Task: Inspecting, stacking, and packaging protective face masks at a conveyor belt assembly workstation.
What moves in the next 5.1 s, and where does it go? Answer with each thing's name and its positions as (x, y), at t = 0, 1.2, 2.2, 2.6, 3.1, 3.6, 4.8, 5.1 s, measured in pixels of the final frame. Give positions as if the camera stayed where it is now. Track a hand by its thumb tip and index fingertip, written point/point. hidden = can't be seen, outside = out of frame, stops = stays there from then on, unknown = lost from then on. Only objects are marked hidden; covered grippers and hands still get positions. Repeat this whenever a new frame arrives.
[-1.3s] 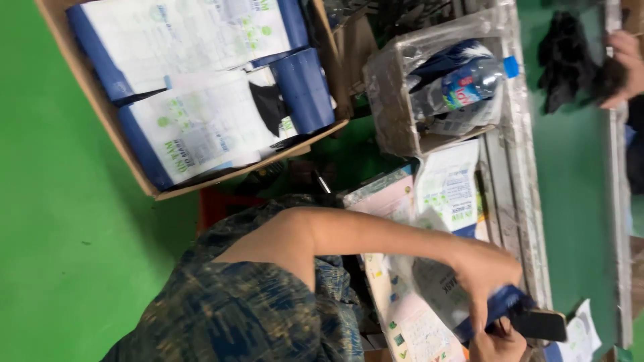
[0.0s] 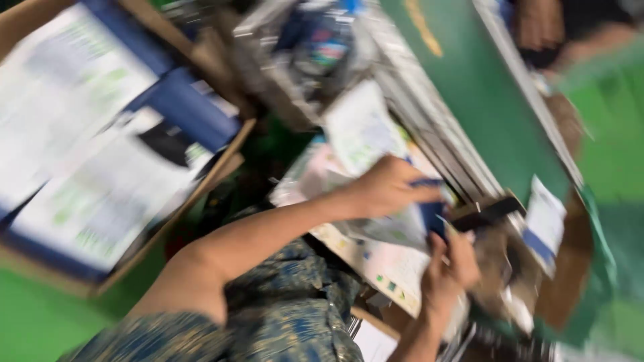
white and blue mask pouch: (390, 213) (43, 118) (55, 113) stops
stack of black face masks: hidden hidden (159, 47) (157, 41) (150, 11) (166, 38) (416, 230) (394, 220)
single black face mask: (166, 143) (166, 143) (166, 143) (166, 143) (166, 143) (166, 143) (166, 143) (197, 147)
left hand: (438, 197)/(438, 195) (162, 63)/(138, 44) (149, 57)/(124, 15) (166, 61)/(125, 2) (146, 24)/(127, 5) (170, 45)/(161, 26) (210, 188)/(209, 190) (198, 154)/(182, 143)
right hand: (438, 235)/(446, 231) (380, 223)/(380, 219) (388, 213)/(388, 209) (387, 215)/(387, 211) (388, 214)/(387, 211) (392, 221)/(395, 217) (405, 235)/(415, 219) (385, 221)/(398, 212)

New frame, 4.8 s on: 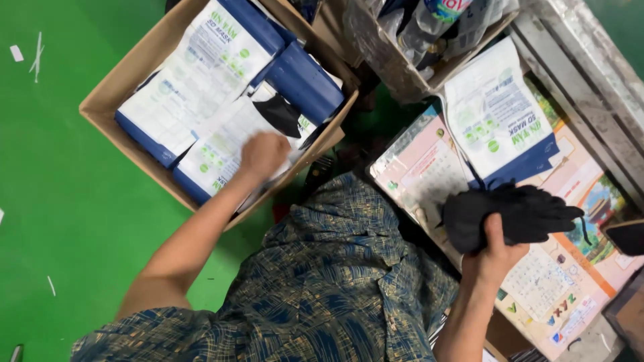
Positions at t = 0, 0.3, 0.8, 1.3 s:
stack of black face masks: (508, 216) (480, 202) (462, 210) (411, 226)
single black face mask: (279, 115) (288, 116) (290, 119) (401, 211)
left hand: (289, 145)/(288, 148) (285, 118)/(273, 106) (283, 120)/(277, 102) (403, 207)/(395, 209)
right hand: (488, 216)/(507, 201) (466, 199)/(486, 191) (451, 213)/(471, 204) (405, 237)/(417, 212)

